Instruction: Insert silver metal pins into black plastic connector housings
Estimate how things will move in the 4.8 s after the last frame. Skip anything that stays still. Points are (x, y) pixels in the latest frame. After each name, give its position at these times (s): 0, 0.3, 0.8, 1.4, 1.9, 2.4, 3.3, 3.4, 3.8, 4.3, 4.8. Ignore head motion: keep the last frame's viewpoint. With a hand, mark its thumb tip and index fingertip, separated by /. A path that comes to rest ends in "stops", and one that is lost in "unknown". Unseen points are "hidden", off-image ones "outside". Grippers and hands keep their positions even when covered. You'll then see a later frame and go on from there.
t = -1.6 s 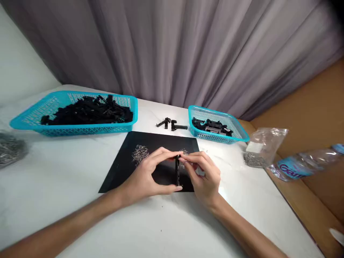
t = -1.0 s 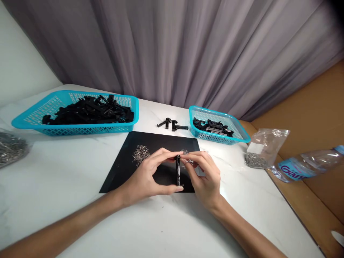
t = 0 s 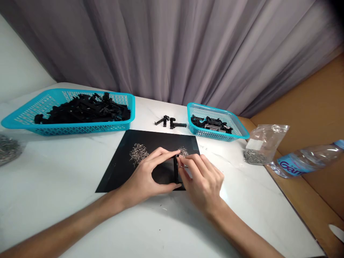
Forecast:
black plastic connector housing: (176, 169) (175, 169) (173, 169) (173, 172) (172, 172) (173, 173) (133, 124) (133, 125) (144, 137) (157, 153) (158, 153)
thin metal pin-pushing tool: (183, 167) (178, 174) (186, 165) (195, 156) (188, 154) hidden hidden hidden hidden hidden hidden
left hand: (178, 182)/(183, 152) (176, 180)/(182, 152) (175, 185)/(179, 154) (173, 185)/(179, 159) (174, 185)/(176, 161) (175, 187)/(177, 162) (143, 130)/(136, 118) (143, 132)/(136, 119) (152, 149)/(148, 128) (158, 166)/(163, 141) (159, 165)/(166, 139)
right hand: (183, 161)/(180, 164) (183, 166)/(175, 160) (181, 154)/(178, 157) (181, 153)/(182, 160) (186, 152)/(181, 158) (180, 158)/(176, 165) (136, 188)/(132, 170) (133, 188)/(130, 172) (155, 165)/(154, 166) (166, 160)/(166, 161) (163, 165)/(162, 167)

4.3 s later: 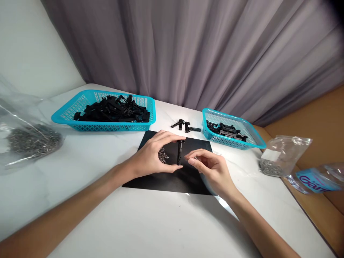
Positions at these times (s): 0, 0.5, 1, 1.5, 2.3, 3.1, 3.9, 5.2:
black plastic connector housing: (180, 152) (181, 152) (181, 154) (181, 161) (179, 154) (176, 155) (194, 140) hidden
black plastic connector housing: (176, 124) (176, 124) (176, 124) (176, 124) (176, 124) (176, 124) (176, 124) (178, 158)
thin metal pin-pushing tool: hidden hidden hidden hidden (191, 163) (189, 166) hidden (209, 172)
left hand: (180, 165)/(187, 141) (180, 164)/(191, 139) (177, 162)/(191, 140) (179, 168)/(189, 149) (181, 165)/(184, 143) (176, 164)/(180, 143) (184, 159)/(180, 138) (188, 160)/(186, 147)
right hand: (189, 160)/(188, 160) (187, 164)/(186, 165) (186, 168)/(181, 170) (182, 172)/(185, 174) (199, 156)/(193, 162) (196, 159)/(187, 166) (200, 147)/(195, 145) (201, 163)/(197, 165)

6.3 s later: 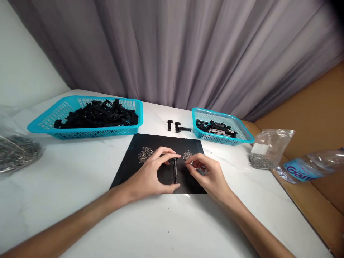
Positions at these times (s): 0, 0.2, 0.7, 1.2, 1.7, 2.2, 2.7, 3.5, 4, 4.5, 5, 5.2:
black plastic connector housing: (175, 171) (175, 170) (175, 163) (178, 171) (178, 172) (177, 172) (178, 172) (178, 173) (178, 175) (175, 168) (163, 149) (152, 136)
thin metal pin-pushing tool: hidden hidden hidden (196, 174) (191, 176) hidden hidden (193, 159) (198, 153) (203, 146) (194, 183) (189, 178)
left hand: (177, 184)/(182, 159) (177, 184)/(182, 158) (183, 179)/(181, 151) (182, 187)/(184, 159) (180, 183)/(186, 160) (180, 184)/(182, 169) (181, 185)/(185, 160) (180, 187)/(184, 160) (179, 187)/(185, 166) (180, 183)/(181, 156) (171, 161)/(165, 140) (162, 147)/(154, 128)
right hand: (190, 165)/(187, 166) (190, 165)/(186, 167) (188, 167)/(187, 160) (189, 162)/(184, 155) (186, 162)/(180, 156) (184, 168)/(174, 154) (181, 158)/(181, 159) (190, 154)/(188, 161) (184, 159)/(182, 166) (202, 144)/(196, 158) (192, 179)/(182, 170) (188, 172)/(184, 174)

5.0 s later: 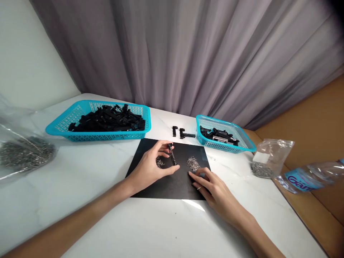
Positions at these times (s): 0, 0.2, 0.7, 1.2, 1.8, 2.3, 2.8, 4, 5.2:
black plastic connector housing: (172, 154) (163, 141) (159, 139) (167, 153) (176, 163) stops
thin metal pin-pushing tool: (199, 188) (195, 183) hidden hidden hidden (186, 165) (193, 170) hidden (189, 170)
left hand: (179, 166)/(174, 145) (171, 152)/(164, 134) (167, 149)/(160, 132) (171, 167)/(172, 144) (176, 175)/(184, 151) (177, 177)/(184, 152) (176, 175)/(182, 151) (172, 175)/(180, 155) (177, 176)/(178, 155)
right hand: (198, 184)/(188, 175) (194, 177)/(189, 179) (151, 190)/(147, 173) (177, 165)/(178, 167) (183, 170)/(183, 172) (185, 168)/(183, 163) (183, 169)/(183, 171) (179, 177)/(177, 181) (192, 164)/(186, 171)

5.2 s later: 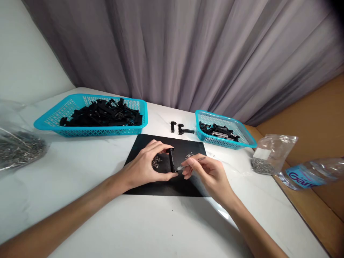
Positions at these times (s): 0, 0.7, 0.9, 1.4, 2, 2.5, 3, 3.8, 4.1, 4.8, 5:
black plastic connector housing: (171, 160) (169, 163) (168, 166) (173, 157) hidden hidden hidden hidden hidden hidden hidden
black plastic connector housing: (188, 130) (188, 130) (188, 130) (188, 130) (188, 130) (185, 132) (177, 164) (174, 162) (172, 164) (180, 166) (182, 169)
thin metal pin-pushing tool: (185, 167) (181, 171) (179, 174) hidden hidden (196, 179) hidden hidden hidden hidden hidden
left hand: (174, 173)/(174, 151) (171, 174)/(171, 156) (169, 176)/(170, 159) (176, 168)/(173, 151) (190, 128)/(190, 126) (188, 135)/(185, 133) (183, 166)/(178, 164) (174, 148)/(177, 158) (178, 152)/(175, 157) (185, 175)/(186, 161) (188, 187)/(188, 161)
right hand: (189, 160)/(182, 167) (186, 162)/(180, 171) (183, 166)/(177, 176) (175, 163)/(174, 161) (203, 157)/(195, 151) (194, 170)/(189, 172) (187, 161)/(186, 164) (187, 165)/(182, 161) (187, 165)/(184, 166) (191, 160)/(188, 163) (192, 157)/(188, 161)

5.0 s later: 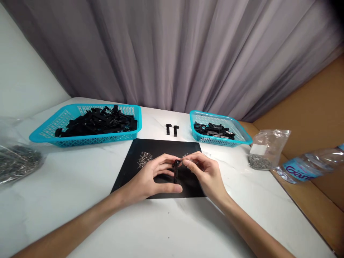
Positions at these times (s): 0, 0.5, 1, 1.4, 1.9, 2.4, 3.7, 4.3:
black plastic connector housing: (176, 172) (178, 175) (179, 175) (177, 173) (179, 174) (178, 180) (177, 182) (145, 132)
left hand: (182, 190)/(182, 163) (184, 195)/(183, 162) (184, 191)/(182, 160) (183, 193)/(181, 158) (183, 195)/(183, 161) (184, 198)/(183, 167) (183, 199)/(186, 169) (151, 138)/(151, 129)
right hand: (185, 160)/(182, 164) (187, 164)/(181, 164) (188, 166)/(182, 165) (186, 168)/(176, 159) (185, 160)/(182, 157) (180, 164)/(181, 164) (185, 165)/(183, 173) (182, 163)/(174, 170)

